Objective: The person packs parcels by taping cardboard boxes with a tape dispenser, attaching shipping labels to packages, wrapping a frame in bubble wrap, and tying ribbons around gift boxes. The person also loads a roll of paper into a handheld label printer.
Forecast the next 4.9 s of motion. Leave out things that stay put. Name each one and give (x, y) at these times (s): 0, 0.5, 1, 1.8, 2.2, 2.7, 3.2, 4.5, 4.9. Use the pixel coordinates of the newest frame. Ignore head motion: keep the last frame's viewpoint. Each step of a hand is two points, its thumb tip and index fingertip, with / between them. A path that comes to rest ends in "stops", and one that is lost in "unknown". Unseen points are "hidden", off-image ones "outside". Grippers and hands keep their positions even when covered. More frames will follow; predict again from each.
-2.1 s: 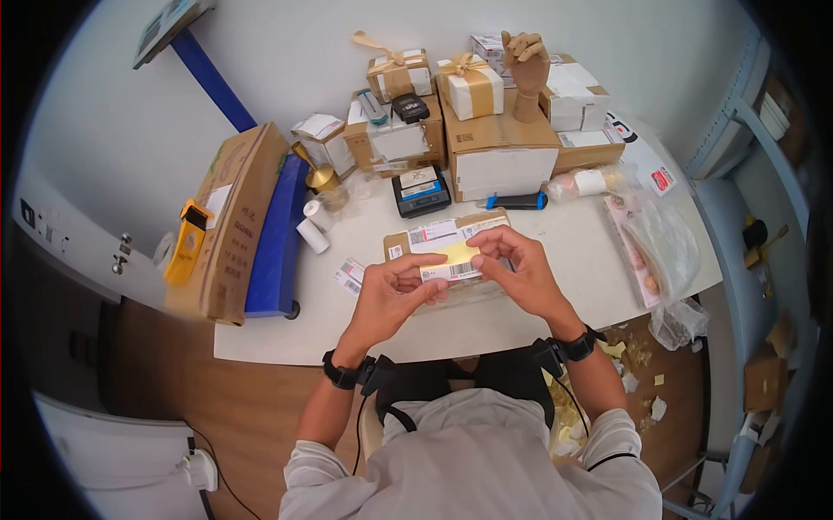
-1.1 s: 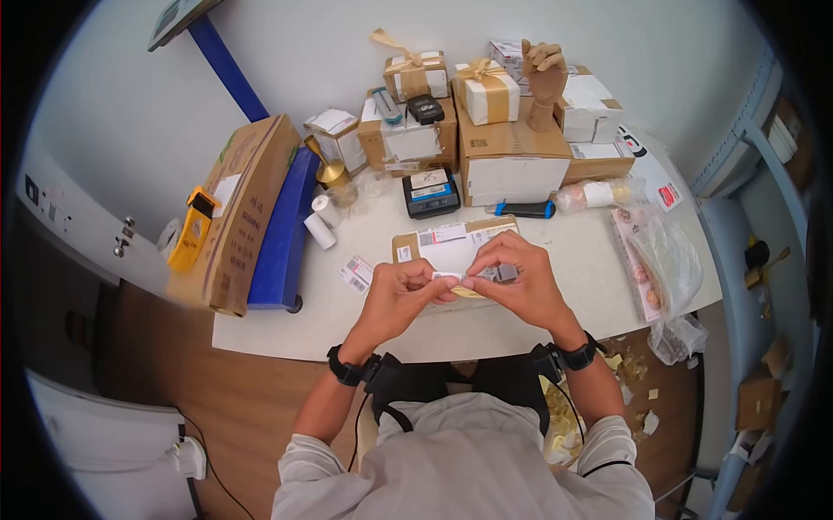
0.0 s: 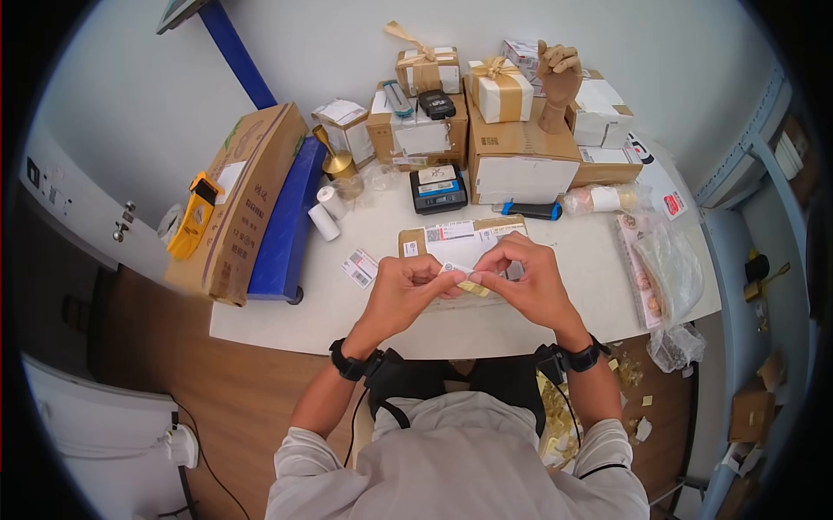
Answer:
white barcode shipping label: (459, 272) (604, 191) (501, 256) (419, 255) (423, 251) (441, 252) (449, 255) hidden hidden
yellow label backing paper: (474, 287) (500, 288) hidden hidden hidden hidden hidden hidden hidden
small cardboard parcel covered in labels: (462, 253) (462, 253) (462, 253) (462, 253) (462, 253) (462, 253) (463, 261) (672, 129) (643, 136)
left hand: (456, 275)/(453, 285) (480, 296)/(476, 296) (435, 255)/(435, 247) (400, 251)/(403, 240) (405, 247)/(400, 230) (424, 257)/(412, 241) (429, 261)/(396, 227) (446, 266)/(438, 254) (443, 265)/(439, 253)
right hand: (476, 280)/(482, 270) (602, 196)/(603, 197) (513, 257)/(518, 252) (432, 261)/(435, 260) (435, 255)/(435, 236) (452, 249)/(456, 226) (472, 244)/(480, 211) (673, 146)/(703, 148) (645, 131)/(649, 128)

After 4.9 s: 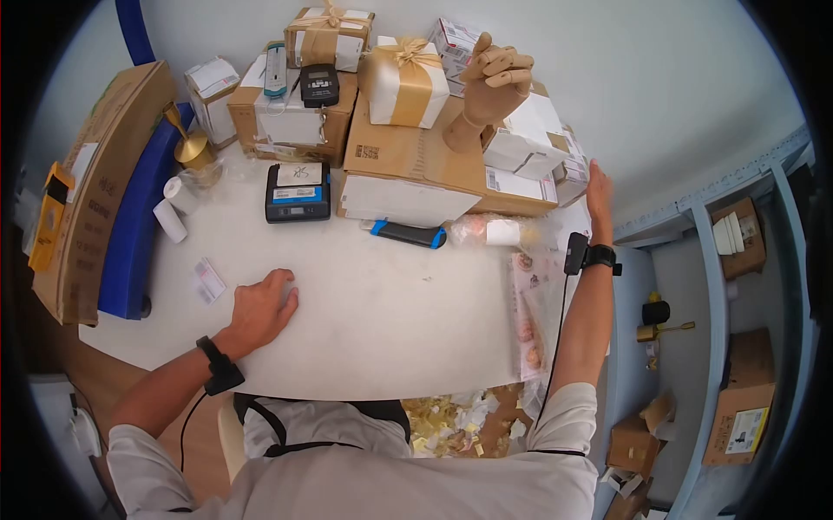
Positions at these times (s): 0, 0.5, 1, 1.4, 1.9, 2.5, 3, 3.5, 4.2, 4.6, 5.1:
left hand: (293, 292)/(289, 278) (289, 293)/(286, 280) (294, 284)/(287, 278) (306, 252)/(300, 270) (308, 273)/(313, 262) (310, 276)/(313, 271) stops
right hand: (577, 165)/(581, 162) (477, 234)/(462, 249) (479, 234)/(461, 250) (475, 232)/(460, 249) (471, 236)/(460, 252) stops

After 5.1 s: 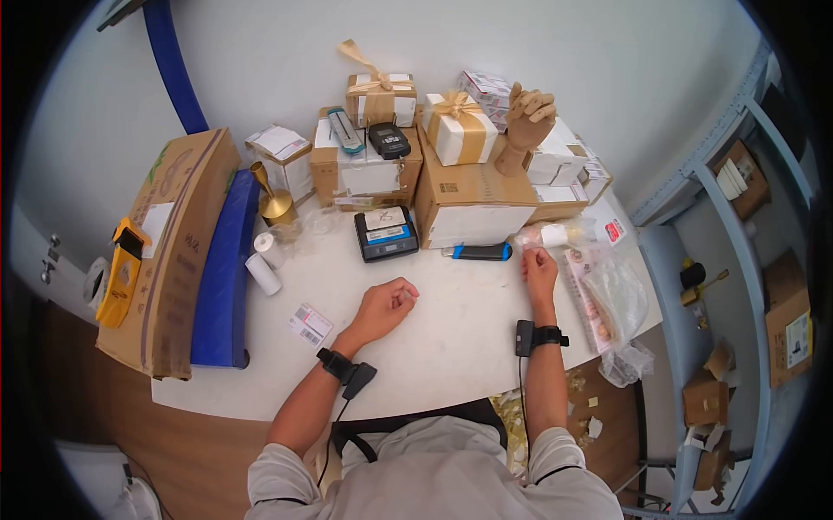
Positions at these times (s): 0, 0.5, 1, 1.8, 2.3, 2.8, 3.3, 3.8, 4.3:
bubble wrap sheet: (616, 287) (616, 287) (616, 287) (611, 286) (618, 268) (464, 262) (406, 325) (469, 314) (464, 316)
wooden picture frame: hidden hidden hidden (616, 294) (622, 274) (470, 283) (413, 334) (416, 324) (436, 331)
left hand: (413, 301)/(413, 299) (411, 299)/(412, 298) (412, 300)/(413, 299) (410, 299)/(413, 298) (409, 299)/(410, 297) (406, 279)/(410, 293) (362, 281)/(372, 290) (384, 313)/(370, 290) (391, 322)/(374, 291)
right hand: (525, 246)/(523, 259) (526, 247)/(524, 259) (525, 246)/(523, 260) (590, 295)/(614, 273) (624, 280)/(632, 278) (502, 310)/(497, 293) (438, 329)/(434, 313) (554, 295)/(569, 287) (496, 314)/(507, 304)

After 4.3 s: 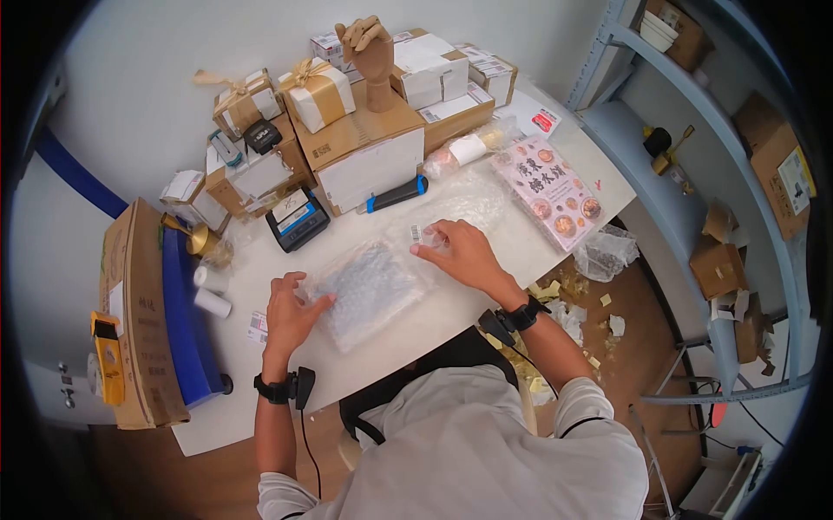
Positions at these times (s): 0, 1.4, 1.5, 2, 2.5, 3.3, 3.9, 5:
bubble wrap sheet: (384, 266) (366, 282) (367, 281) (363, 286) (353, 290) (345, 294) (354, 296) (352, 285)
left hand: (326, 298)/(301, 276) (299, 339)/(285, 303) (299, 336)/(286, 302) (304, 327)/(296, 298) (300, 325)/(290, 290) (309, 340)/(309, 328) (272, 331)/(264, 316) (280, 337)/(277, 321)
right hand: (420, 251)/(432, 237) (397, 272)/(392, 226) (395, 273)/(390, 230) (384, 267)/(380, 229) (376, 261)/(379, 241) (364, 259)/(366, 249) (385, 255)/(378, 200) (405, 269)/(406, 253)

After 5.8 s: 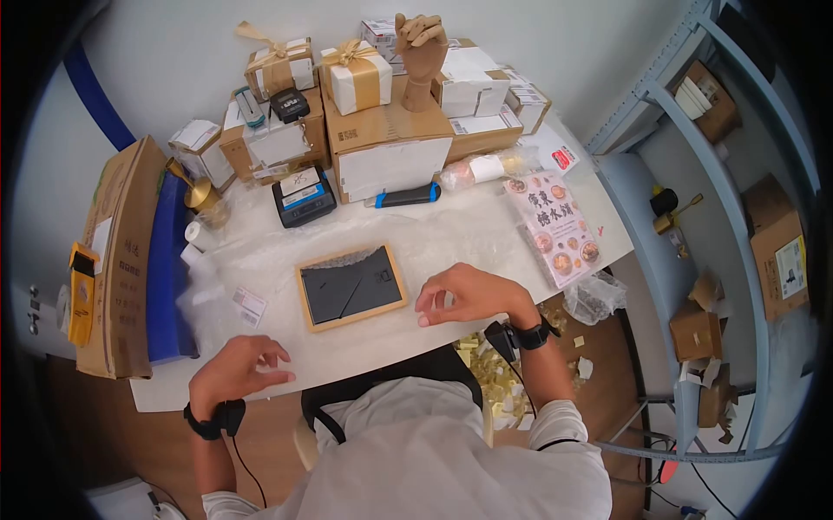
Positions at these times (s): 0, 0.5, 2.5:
left hand: (282, 371)/(278, 363) (233, 379)/(225, 366) (265, 259)/(269, 261)
right hand: (425, 321)/(426, 309) (434, 284)/(436, 270) (410, 211)/(407, 213)

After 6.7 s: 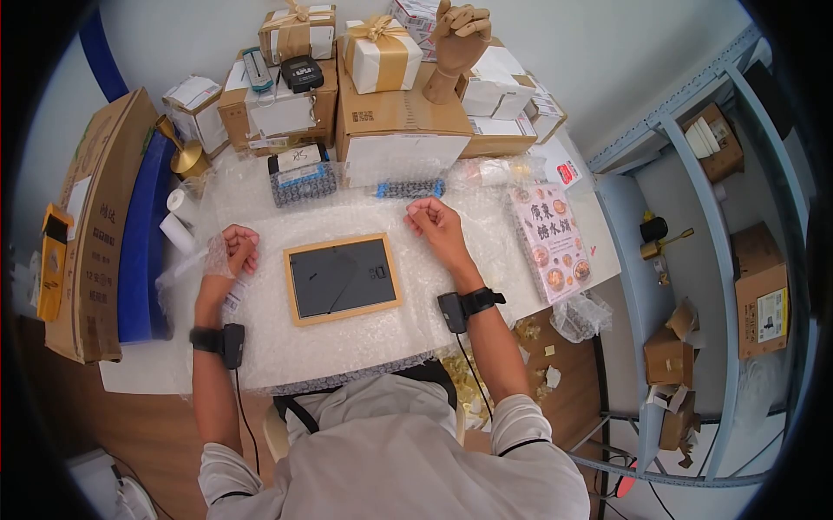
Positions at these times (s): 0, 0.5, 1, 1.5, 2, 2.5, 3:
bubble wrap sheet: (348, 273) (348, 273) (348, 273) (348, 273) (365, 279) (370, 272) (265, 243)
left hand: (254, 239)/(256, 241) (253, 239)/(255, 241) (242, 242)/(245, 238) (229, 258)/(224, 237) unknown
right hand: (411, 209)/(407, 212) (411, 209)/(408, 210) (430, 206)/(425, 203) (471, 210)/(471, 196) (512, 274)/(528, 269) (435, 272)/(438, 264) (282, 371)/(280, 355)

